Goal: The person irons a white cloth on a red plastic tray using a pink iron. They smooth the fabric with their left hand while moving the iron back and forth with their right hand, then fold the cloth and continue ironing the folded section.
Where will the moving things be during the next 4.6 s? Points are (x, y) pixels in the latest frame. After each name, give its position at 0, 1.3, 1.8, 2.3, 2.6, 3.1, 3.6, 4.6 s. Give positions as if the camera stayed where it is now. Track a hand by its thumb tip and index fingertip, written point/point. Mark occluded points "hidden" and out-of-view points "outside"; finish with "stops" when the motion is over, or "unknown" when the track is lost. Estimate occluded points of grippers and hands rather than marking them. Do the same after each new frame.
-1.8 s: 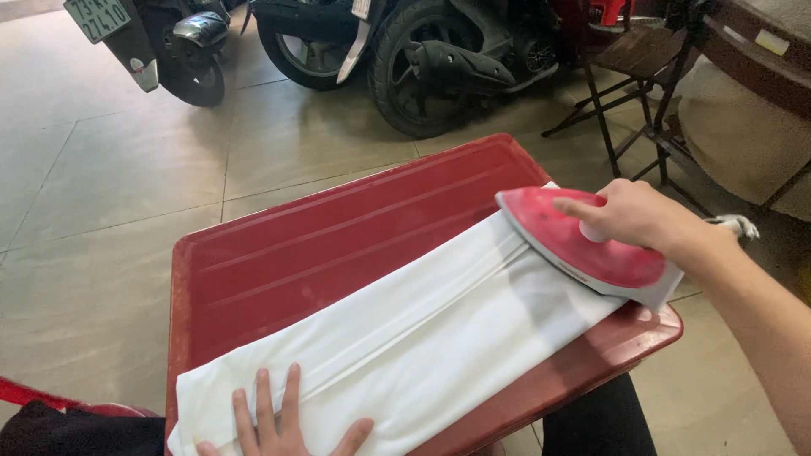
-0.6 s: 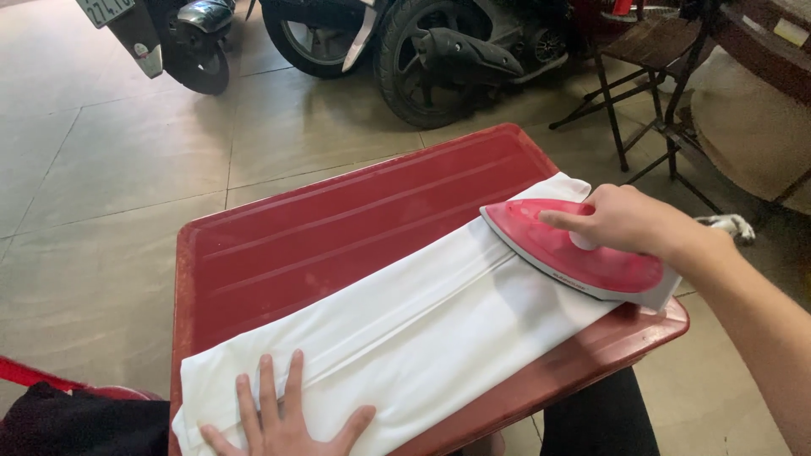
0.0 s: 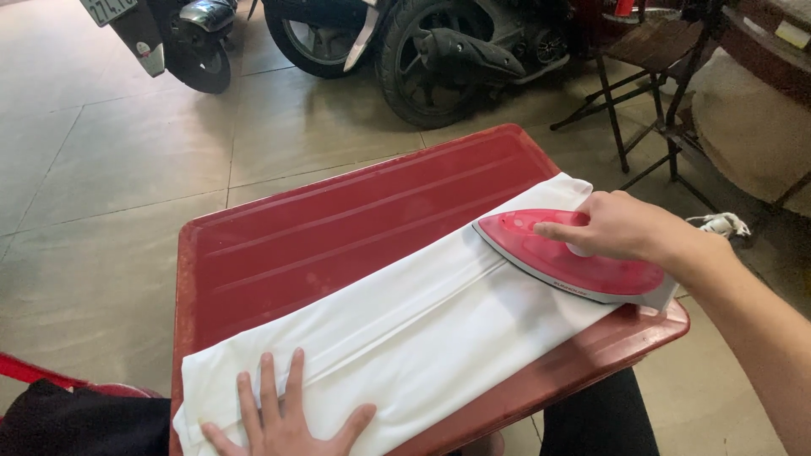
pink iron: (573, 257) (550, 273) (529, 287) (528, 287) (522, 288) (525, 300) (510, 323) (461, 337)
white cloth: (399, 332) (401, 331) (402, 333) (401, 334) (397, 332) (398, 333) (395, 329) (399, 308)
left hand: (374, 409)/(296, 349) (375, 409)/(296, 349) (377, 409)/(296, 349) (343, 404)/(282, 351) (314, 391)/(278, 356) (310, 394)/(267, 357) (311, 392)/(268, 360) (296, 394)/(270, 366)
right hand: (534, 228)/(599, 247) (511, 262)/(578, 261) (493, 277)/(554, 278) (489, 284)/(554, 272) (480, 278)/(549, 272) (475, 291)/(540, 290) (464, 324)/(530, 294) (412, 338)/(480, 309)

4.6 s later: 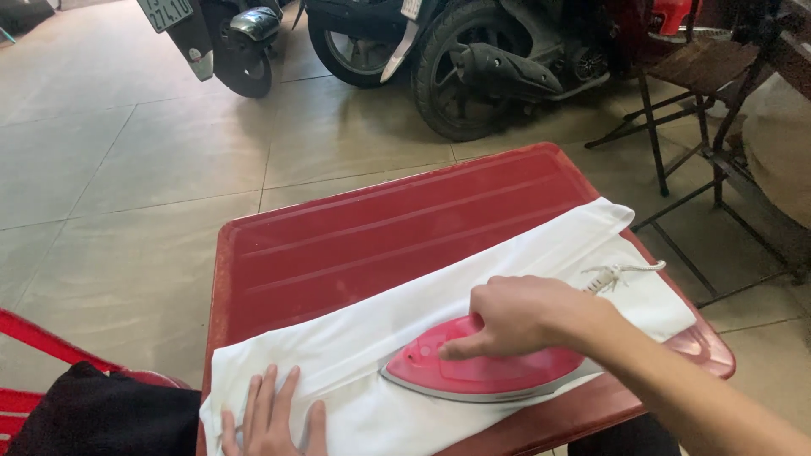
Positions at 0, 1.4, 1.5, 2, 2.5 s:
pink iron: (490, 361) (596, 326) (573, 333) (559, 349) (668, 321)
white cloth: (424, 323) (428, 344) stops
left hand: (318, 401)/(295, 371) (293, 408)/(285, 386) stops
right hand: (440, 358)/(512, 335) (548, 321)/(619, 309) (525, 329)/(598, 312) (507, 341)/(580, 337) (617, 310)/(691, 307)

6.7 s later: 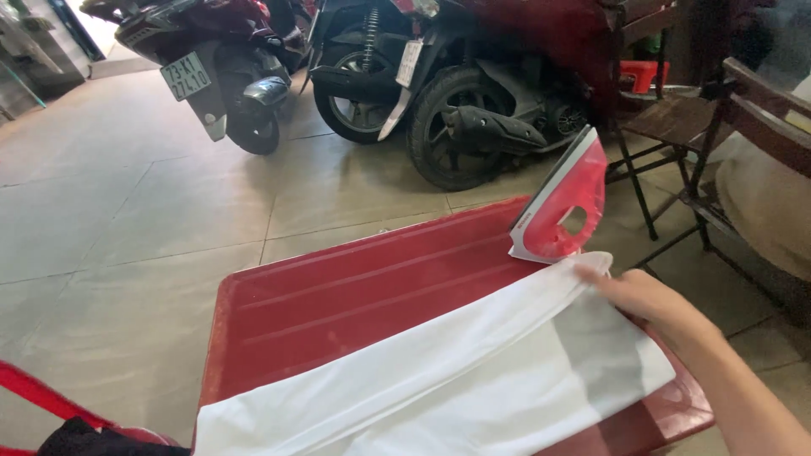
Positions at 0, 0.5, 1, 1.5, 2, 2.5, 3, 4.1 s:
white cloth: (450, 374) (458, 385) (522, 396) (427, 411) (381, 431) (378, 419) (391, 412) hidden
right hand: (583, 263)/(595, 311) (600, 260)/(605, 310) (661, 260)/(653, 271) (295, 410)/(284, 393) (350, 387)/(358, 356) (372, 401)/(370, 370) (417, 436)/(397, 387) (572, 222)/(603, 190)

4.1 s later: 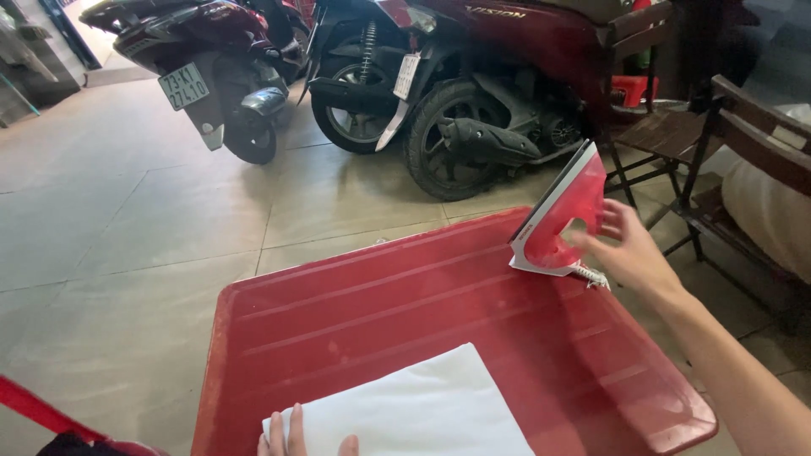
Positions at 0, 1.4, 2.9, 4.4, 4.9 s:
pink iron: (561, 215) (484, 388) (480, 387) (472, 384) (470, 391)
right hand: (577, 233)/(606, 201) (442, 397)/(486, 378) (444, 393)/(493, 373) (443, 397)/(492, 368) (440, 402)/(491, 373)

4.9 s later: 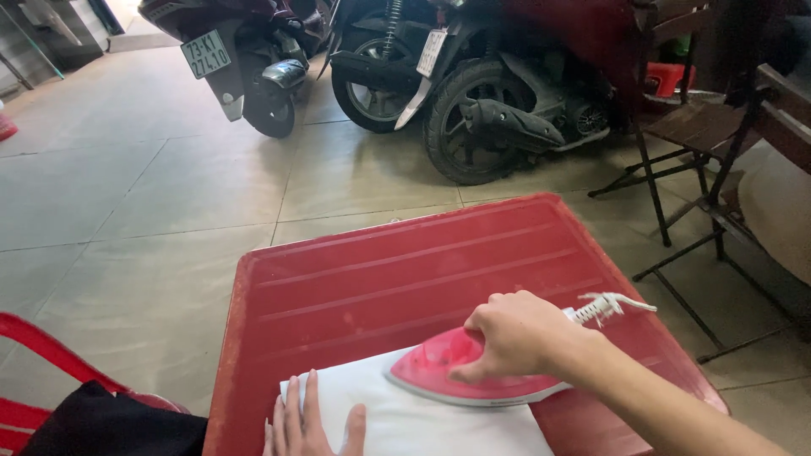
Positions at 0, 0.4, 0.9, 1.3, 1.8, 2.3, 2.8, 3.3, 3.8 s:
pink iron: (482, 367) (487, 368) (485, 370) (482, 376) (501, 384) (485, 363) (475, 377) (471, 371) (467, 373)
right hand: (452, 375)/(504, 351) (451, 371)/(506, 348) (452, 372)/(508, 353) (454, 380)/(507, 359) (471, 394)/(520, 374) (444, 357)/(496, 349) (450, 386)/(500, 363) (437, 368)/(492, 359) (433, 375)/(489, 359)

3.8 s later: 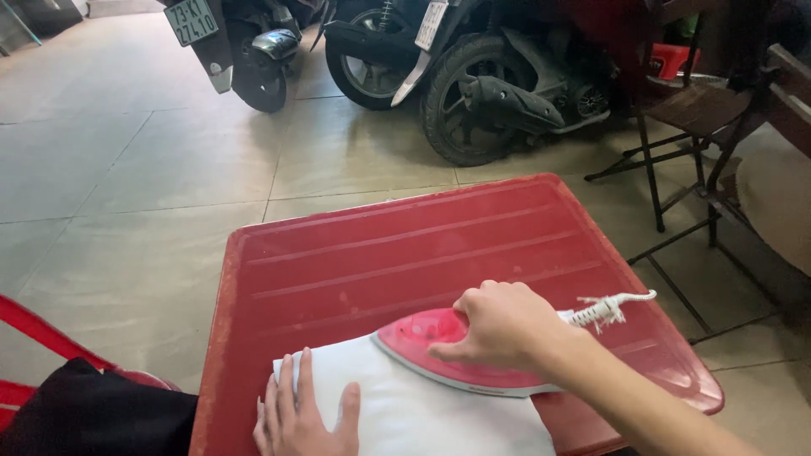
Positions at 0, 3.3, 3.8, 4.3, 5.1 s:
pink iron: (466, 352) (468, 359) (513, 328) (629, 326) (446, 328)
white cloth: (408, 403) (393, 396) (403, 366) (413, 341) (449, 370)
right hand: (431, 355)/(489, 339) (437, 369)/(490, 345) (463, 308)/(505, 312) (575, 293)/(635, 323) (415, 333)/(472, 310)

